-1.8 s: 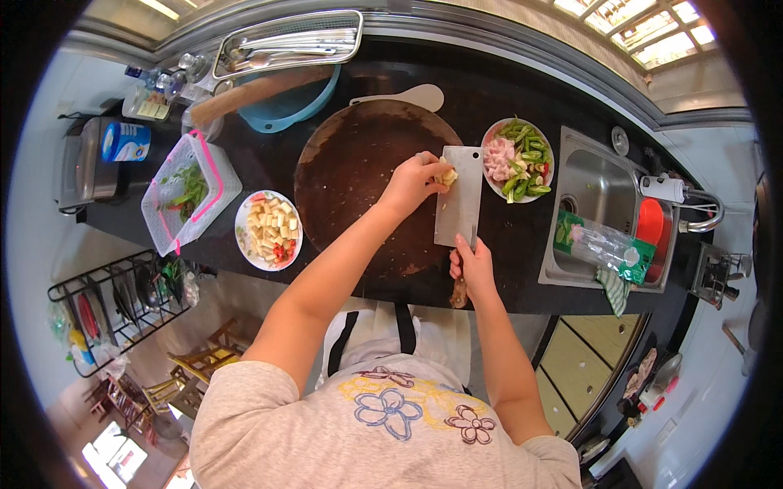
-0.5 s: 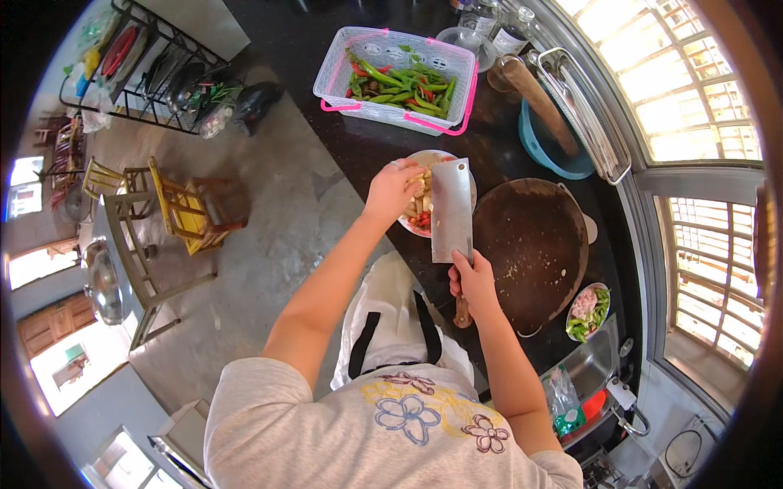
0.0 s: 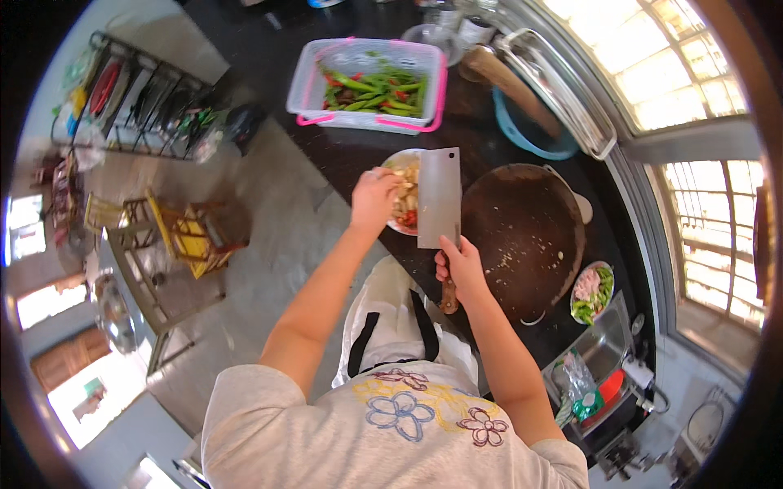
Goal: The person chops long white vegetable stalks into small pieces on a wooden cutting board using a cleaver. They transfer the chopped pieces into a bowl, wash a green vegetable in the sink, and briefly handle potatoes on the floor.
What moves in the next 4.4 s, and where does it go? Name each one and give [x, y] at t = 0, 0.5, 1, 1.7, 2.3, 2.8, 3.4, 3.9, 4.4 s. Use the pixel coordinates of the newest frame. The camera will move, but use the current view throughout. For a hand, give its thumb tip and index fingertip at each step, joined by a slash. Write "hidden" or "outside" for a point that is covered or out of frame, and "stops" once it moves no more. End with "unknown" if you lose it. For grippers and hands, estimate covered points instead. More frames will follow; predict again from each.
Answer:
cleaver with wooden handle: [440, 210] [553, 310] [554, 308] [557, 258] [551, 249] [556, 257] [556, 257] hidden hidden
left hand: [399, 190]/[398, 182] [553, 254]/[558, 247] [547, 252]/[553, 247] [492, 257]/[494, 251] [527, 268]/[527, 268] [398, 176]/[401, 171] [403, 347]/[413, 336] [316, 438]/[300, 438] [257, 442]/[246, 440]
right hand: [440, 238]/[441, 244] [531, 325]/[525, 331] [536, 327]/[533, 331] [546, 290]/[559, 277] [534, 283]/[554, 270] [483, 272]/[490, 259] [448, 332]/[438, 330] [282, 400]/[266, 392] [215, 383]/[207, 386]

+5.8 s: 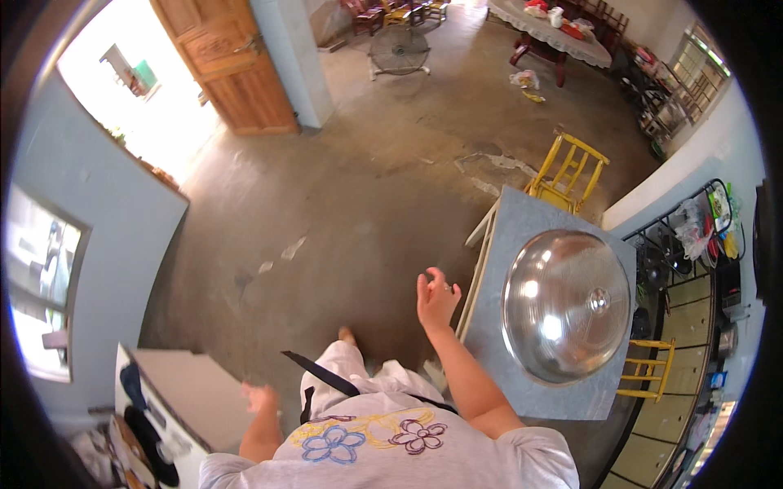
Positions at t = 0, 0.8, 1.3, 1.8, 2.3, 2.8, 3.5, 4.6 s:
left hand: [266, 386]/[244, 382] [374, 137]/[371, 126] [381, 112]/[380, 111] [480, 58]/[479, 57] [486, 66]/[483, 66] [512, 81]/[512, 80] [515, 83]/[514, 81] [511, 80]/[509, 77]
right hand: [420, 279]/[430, 272] [508, 156]/[514, 170] [517, 113]/[521, 113] [554, 122]/[556, 133] [542, 64]/[541, 63] [529, 83]/[526, 82] [520, 72]/[518, 71] [520, 82]/[516, 75]

